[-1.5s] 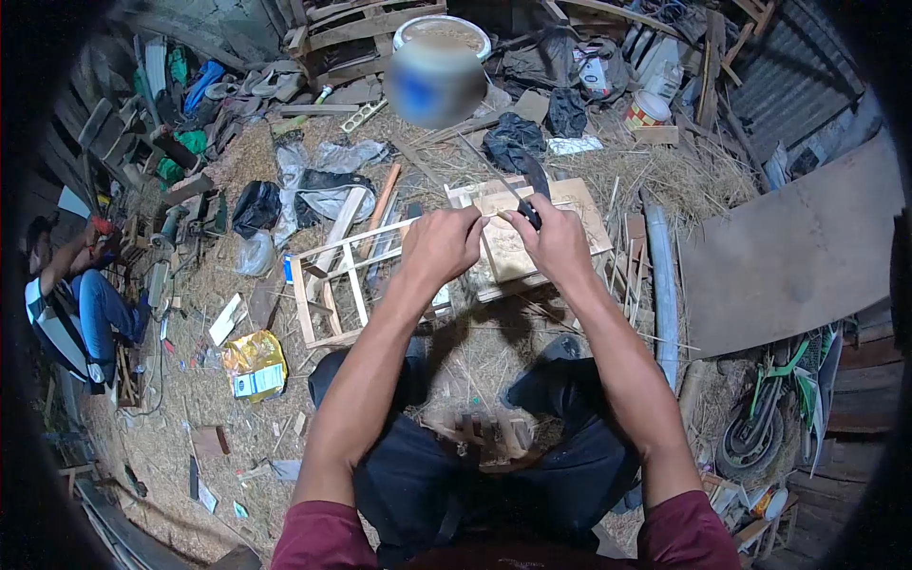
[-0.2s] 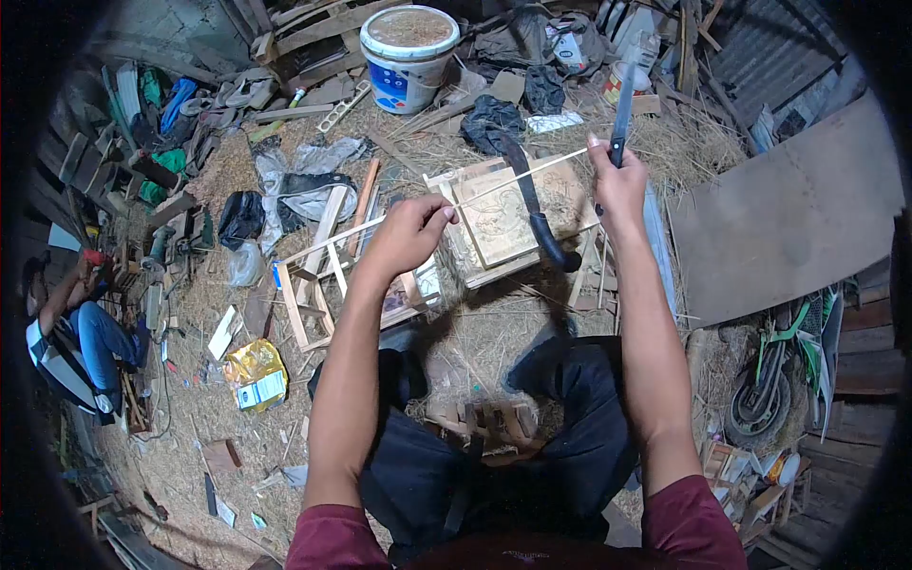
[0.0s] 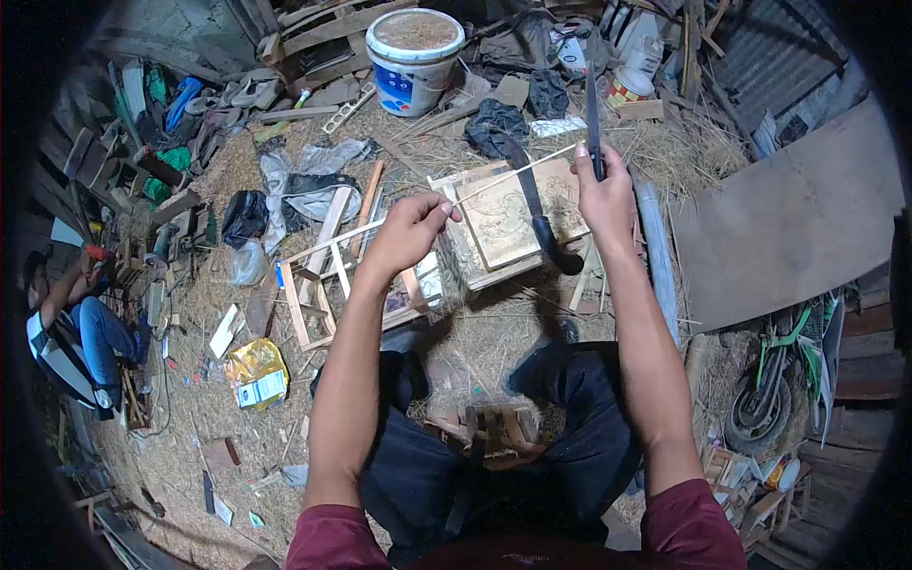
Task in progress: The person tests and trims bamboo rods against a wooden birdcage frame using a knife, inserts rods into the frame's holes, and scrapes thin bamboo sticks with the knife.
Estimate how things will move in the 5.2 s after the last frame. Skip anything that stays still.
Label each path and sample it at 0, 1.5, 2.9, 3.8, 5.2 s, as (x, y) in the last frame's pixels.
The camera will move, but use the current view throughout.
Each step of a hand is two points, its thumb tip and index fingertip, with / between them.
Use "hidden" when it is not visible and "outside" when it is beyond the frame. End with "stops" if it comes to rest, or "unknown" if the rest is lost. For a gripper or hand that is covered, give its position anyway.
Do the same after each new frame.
black-handled knife: (593, 125) (524, 319) (541, 353) (558, 344) (554, 354)
thin bamboo stick: (462, 199) (541, 319) (540, 373) (548, 376) (543, 388)
left hand: (445, 206)/(453, 215) (532, 335)/(534, 350) (539, 381)/(542, 388) (549, 380)/(557, 392) (545, 394)/(549, 409)
right hand: (583, 146)/(584, 149) (555, 324)/(563, 339) (574, 352)/(583, 366) (590, 346)/(598, 362) (588, 352)/(597, 365)

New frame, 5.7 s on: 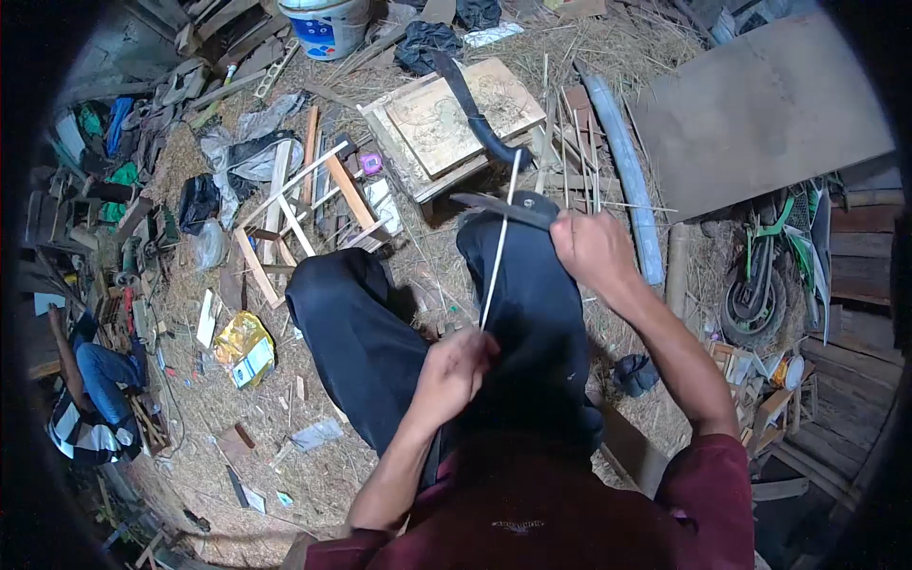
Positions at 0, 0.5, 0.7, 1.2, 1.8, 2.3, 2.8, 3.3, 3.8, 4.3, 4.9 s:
black-handled knife: (524, 215) (501, 256) (508, 244) (525, 217) (501, 266) (517, 241) (548, 227) (522, 257) (496, 270) (513, 251) (512, 259)
thin bamboo stick: (482, 328) (500, 266) (494, 295) (471, 377) (505, 277) (492, 310) (462, 393) (500, 279) (496, 296) (487, 347) (499, 304)
left hand: (481, 336)/(495, 351) (499, 265)/(509, 282) (491, 295)/(501, 316) (464, 381)/(474, 404) (502, 276)/(510, 288) (486, 315)/(490, 336) (451, 399)/(456, 423) (497, 286)/(512, 298) (496, 303)/(488, 302) (486, 356)/(481, 351) (499, 316)/(498, 309)
right hand: (557, 217)/(570, 238) (536, 244)/(553, 260) (539, 238)/(553, 253) (561, 221)/(571, 240) (538, 258)/(552, 273) (550, 238)/(558, 258) (583, 236)/(586, 255) (559, 249)/(568, 250) (532, 266)/(545, 267) (551, 249)/(559, 253) (550, 255)/(558, 258)

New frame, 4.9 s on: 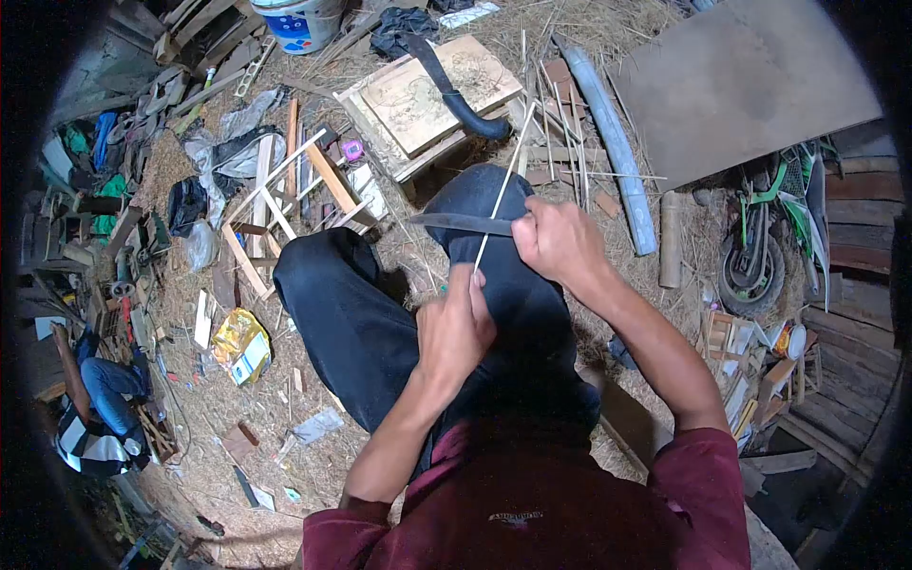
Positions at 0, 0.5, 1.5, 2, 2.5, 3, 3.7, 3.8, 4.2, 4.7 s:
black-handled knife: (487, 225) (527, 200) (475, 250) (500, 208) (481, 236) (496, 212) (508, 197) (485, 229) (471, 239) (491, 237)
thin bamboo stick: (475, 271) (445, 365) (464, 260) (450, 339) (458, 280) (427, 372) (441, 313) (447, 275) (453, 256) (456, 307)
left hand: (475, 284)/(474, 276) (439, 372)/(444, 369) (459, 259)/(474, 267) (445, 341)/(457, 361) (455, 279)/(469, 300) (420, 376)/(434, 391) (435, 316)/(445, 333) (440, 275)/(455, 290) (452, 257)/(467, 278) (455, 314)/(461, 322)
right hand: (526, 218)/(536, 222) (563, 203)/(570, 211) (528, 251)/(526, 246) (538, 235)/(536, 233) (527, 238)/(527, 238) (535, 233)/(535, 230) (543, 220)/(535, 208) (528, 238)/(522, 229) (521, 239)/(520, 238) (537, 235)/(539, 235)

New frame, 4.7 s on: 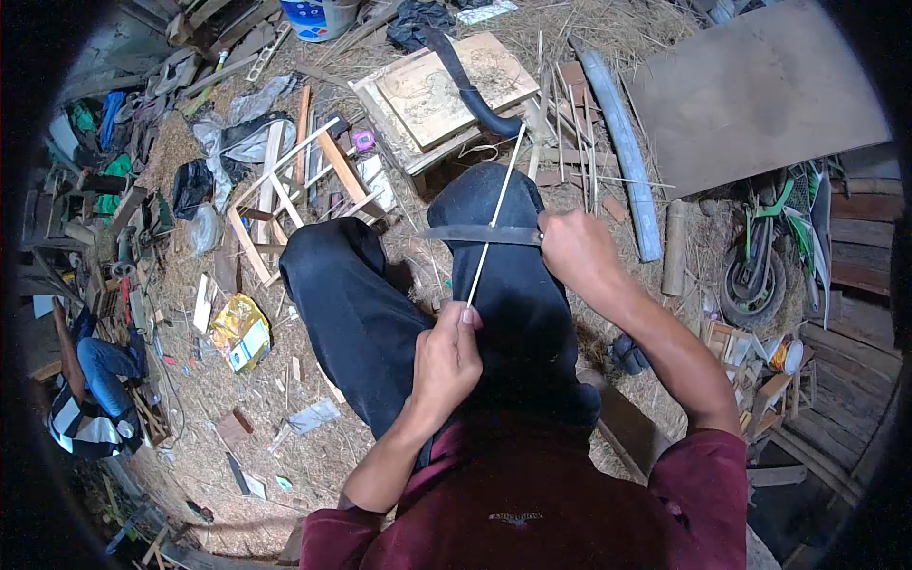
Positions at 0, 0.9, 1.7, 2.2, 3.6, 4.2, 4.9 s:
black-handled knife: (504, 235) (506, 232) (524, 231) (531, 210) (489, 243) (512, 212) (490, 66)
thin bamboo stick: (469, 304) (479, 285) (495, 267) (470, 334) (480, 266) (447, 364) (393, 277)
left hand: (468, 310)/(473, 319) (477, 289)/(484, 313) (493, 268)/(501, 295) (463, 335)/(472, 362) (476, 272)/(489, 285) (438, 363)/(448, 385) (389, 285)/(417, 303)
right hand: (551, 236)/(553, 236) (554, 234)/(555, 232) (566, 235)/(566, 232) (573, 234)/(569, 225) (537, 250)/(535, 245) (552, 234)/(552, 233) (471, 117)/(473, 127)

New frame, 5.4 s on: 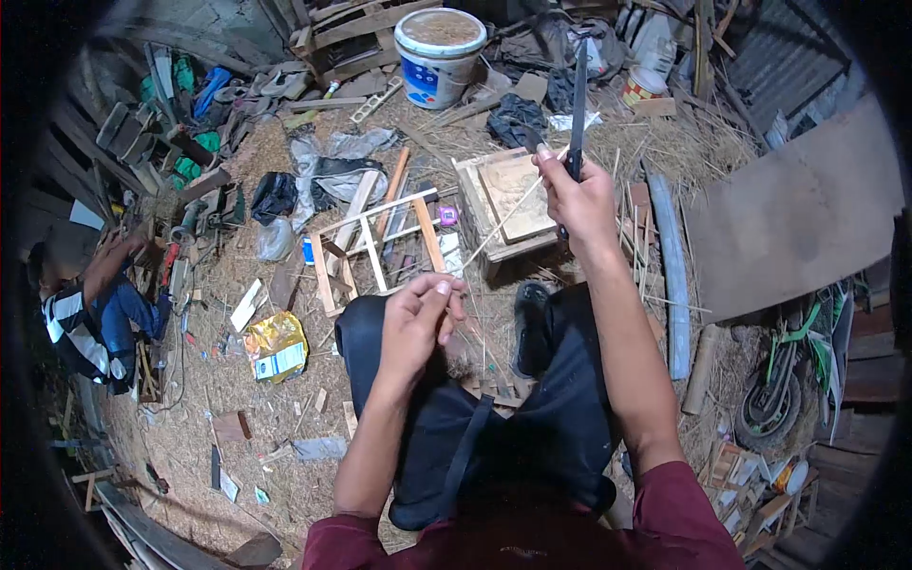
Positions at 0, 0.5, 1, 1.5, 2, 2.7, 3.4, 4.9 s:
black-handled knife: (577, 128) (579, 144) (537, 148) (510, 133) (491, 48) (560, 113) (574, 110) hidden
thin bamboo stick: (462, 271) (443, 204) (455, 202) (442, 189) (394, 107) (445, 138) (475, 132) hidden
wooden birdcage frame: (378, 249) (378, 249) (378, 249) (377, 251) (341, 193) (398, 190) (407, 188) (427, 184)
left hand: (446, 280)/(462, 287) (412, 207)/(421, 210) (350, 224)/(352, 233) (366, 239)/(365, 245) (323, 177)/(329, 185) (355, 169)/(371, 179) (367, 164)/(383, 174) (397, 140)/(414, 160)
right hand: (544, 154)/(540, 169) (546, 154)/(544, 165) (513, 165)/(509, 178) (488, 158)/(487, 174) (461, 76)/(458, 81) (514, 118)/(507, 118) (527, 116)/(520, 115) unknown

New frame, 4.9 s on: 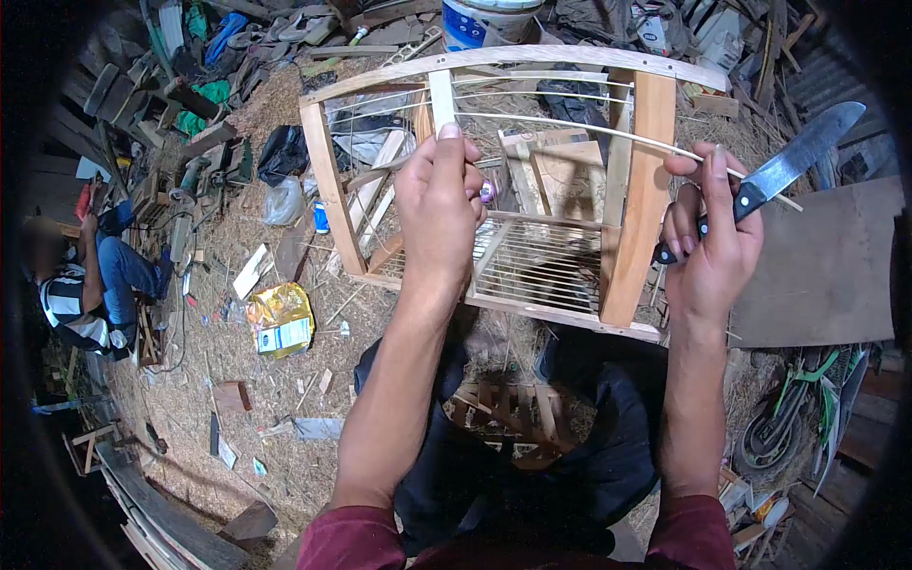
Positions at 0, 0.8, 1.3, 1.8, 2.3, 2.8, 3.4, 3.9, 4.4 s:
black-handled knife: hidden (774, 186) (770, 178) (761, 170) (752, 162) (741, 160) (743, 162) (824, 237) (803, 208)
thin bamboo stick: hidden (619, 140) (614, 139) (597, 134) (573, 133) (541, 128) (545, 136) (732, 104) (651, 124)
wooden birdcage frame: (492, 199) (493, 208) (495, 211) (492, 202) (491, 197) (477, 189) (477, 192) (405, 146) (414, 182)
left hand: (449, 124)/(473, 157) (448, 131)/(473, 162) (459, 137)/(481, 172) (470, 139)/(491, 173) (484, 147)/(497, 177) (491, 146)/(501, 172) (499, 156)/(512, 176) (333, 139)/(353, 148) (423, 132)/(433, 138)

